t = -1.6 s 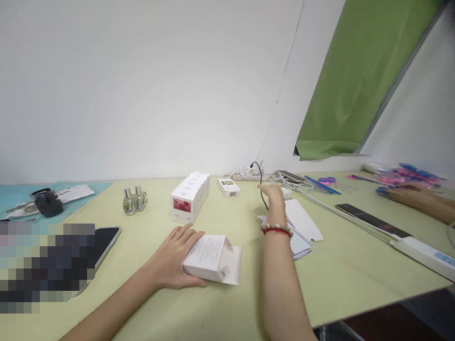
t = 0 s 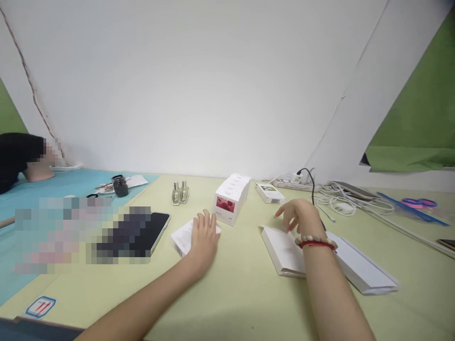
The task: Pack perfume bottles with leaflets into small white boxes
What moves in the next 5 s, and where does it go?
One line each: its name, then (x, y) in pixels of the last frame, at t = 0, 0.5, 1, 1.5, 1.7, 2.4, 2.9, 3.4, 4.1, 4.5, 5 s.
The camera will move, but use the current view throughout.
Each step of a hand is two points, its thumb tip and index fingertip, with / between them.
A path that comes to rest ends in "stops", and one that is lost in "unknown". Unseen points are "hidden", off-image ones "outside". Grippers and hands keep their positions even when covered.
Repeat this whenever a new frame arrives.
white folded cardboard insert: (283, 251) (282, 249) (281, 248) (252, 223) (235, 221) (232, 212) (235, 218) (229, 224) (229, 204) (226, 209) (232, 188)
left hand: (219, 233)/(217, 217) (251, 256)/(255, 247) (253, 257)/(255, 246) (245, 233)/(229, 215) (232, 218)/(231, 212) (215, 210)/(233, 221) (215, 212)/(230, 216) (234, 222)/(241, 225) (210, 201)/(229, 206) (213, 202)/(225, 202) (210, 197)/(206, 187)

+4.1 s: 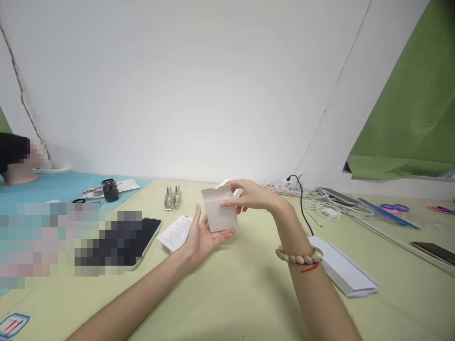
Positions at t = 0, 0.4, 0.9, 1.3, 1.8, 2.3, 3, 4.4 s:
white perfume box with flower print: (175, 235) (175, 235) (175, 235) (185, 239) (201, 227) (204, 228) (205, 227) (208, 230)
white folded cardboard insert: (220, 208) (217, 213) (222, 192) (221, 181) (211, 185) (207, 186) (210, 193) (213, 199)
left hand: (202, 206)/(221, 211) (206, 207)/(218, 207) (203, 201)/(199, 192) (200, 230)/(190, 209) (213, 219)/(191, 192) (210, 226)/(198, 202) (211, 224)/(195, 202) (205, 215)/(196, 197)
right hand: (223, 205)/(221, 193) (216, 216)/(214, 187) (223, 190)/(216, 170) (231, 178)/(224, 155) (224, 176)/(217, 152) (221, 185)/(213, 160) (225, 195)/(218, 187) (212, 191)/(205, 180)

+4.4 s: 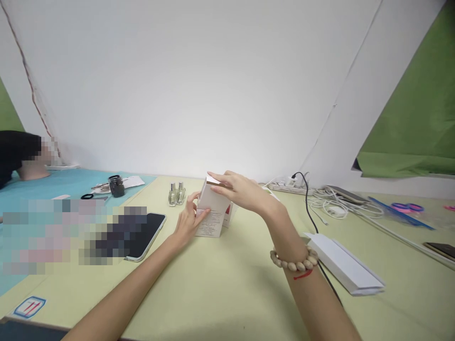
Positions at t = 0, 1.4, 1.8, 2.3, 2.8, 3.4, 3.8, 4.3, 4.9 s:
white perfume box with flower print: (210, 224) (217, 224) (218, 224) (218, 221) (219, 217) (217, 216) (210, 215) (212, 220) (192, 238)
white folded cardboard insert: (215, 194) (221, 195) (221, 197) (220, 200) (220, 202) hidden hidden hidden hidden
left hand: (208, 210)/(199, 193) (214, 212)/(208, 198) (216, 214)/(209, 202) (213, 214)/(206, 200) (210, 214)/(213, 206) (208, 212)/(211, 209) (203, 206)/(205, 205) (211, 212)/(211, 212) (214, 221)/(212, 243)
right hand: (214, 186)/(207, 176) (220, 184)/(212, 176) (220, 186)/(210, 181) (218, 194)/(216, 189) (221, 196)/(220, 199) (220, 192)/(217, 196) (215, 196)/(215, 198) (217, 201)/(214, 203) (188, 183)/(184, 172)

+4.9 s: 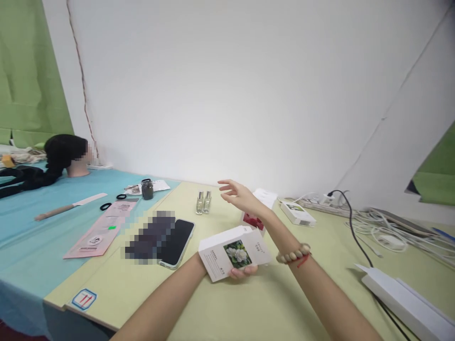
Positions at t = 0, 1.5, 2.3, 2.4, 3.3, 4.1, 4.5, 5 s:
white perfume box with flower print: (233, 254) (253, 300) (252, 302) (252, 293) (249, 240) (246, 237) (251, 233) (249, 232)
round glass perfume bottle: (208, 203) (211, 203) (213, 204) (217, 204) (246, 206) (242, 219) (256, 228) (256, 230)
left hand: (253, 238)/(252, 262) (259, 285)/(286, 323) (258, 282)/(277, 301) unknown
right hand: (224, 194)/(219, 183) (209, 198)/(213, 195) (213, 206)/(210, 199) (216, 208)/(216, 201) (252, 206)/(249, 196) (251, 223)/(242, 220) (261, 228)/(254, 225) (263, 232)/(259, 231)

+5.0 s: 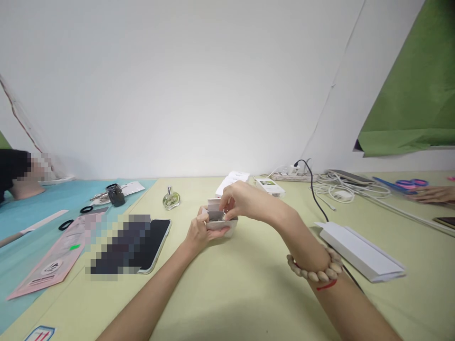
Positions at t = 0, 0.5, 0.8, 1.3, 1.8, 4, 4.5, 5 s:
white perfume box with flower print: (220, 218) (218, 218) (219, 219) (224, 219) (222, 219) (214, 222) stops
left hand: (226, 229)/(210, 221) (221, 220)/(206, 208) (221, 220)/(207, 208) (227, 230)/(222, 226) (226, 232)/(219, 223) (219, 235)/(218, 210) (220, 236)/(222, 229) (220, 241)/(223, 223)
right hand: (228, 217)/(224, 216) (229, 211)/(230, 221) (227, 213)/(220, 219) (234, 217)/(240, 221) (228, 219)/(233, 221) (217, 222)/(215, 223) (217, 222)/(215, 226) (221, 218)/(217, 223)

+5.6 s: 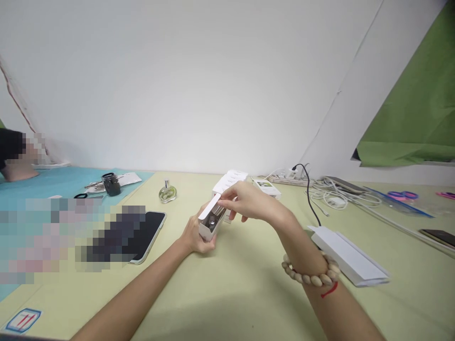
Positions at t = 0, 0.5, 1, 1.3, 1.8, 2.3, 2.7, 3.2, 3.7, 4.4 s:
left hand: (213, 237)/(217, 212) (214, 236)/(216, 220) (214, 239)/(217, 226) (214, 238)/(213, 232) (215, 238)/(213, 230) stops
right hand: (219, 205)/(219, 212) (256, 217)/(254, 212) (232, 212)/(241, 222) (225, 222)/(225, 222) (221, 220)/(223, 224) (225, 221)/(224, 225) (220, 220)/(220, 223) (226, 220)/(223, 222) (220, 221)/(220, 222) (216, 219)/(218, 220)

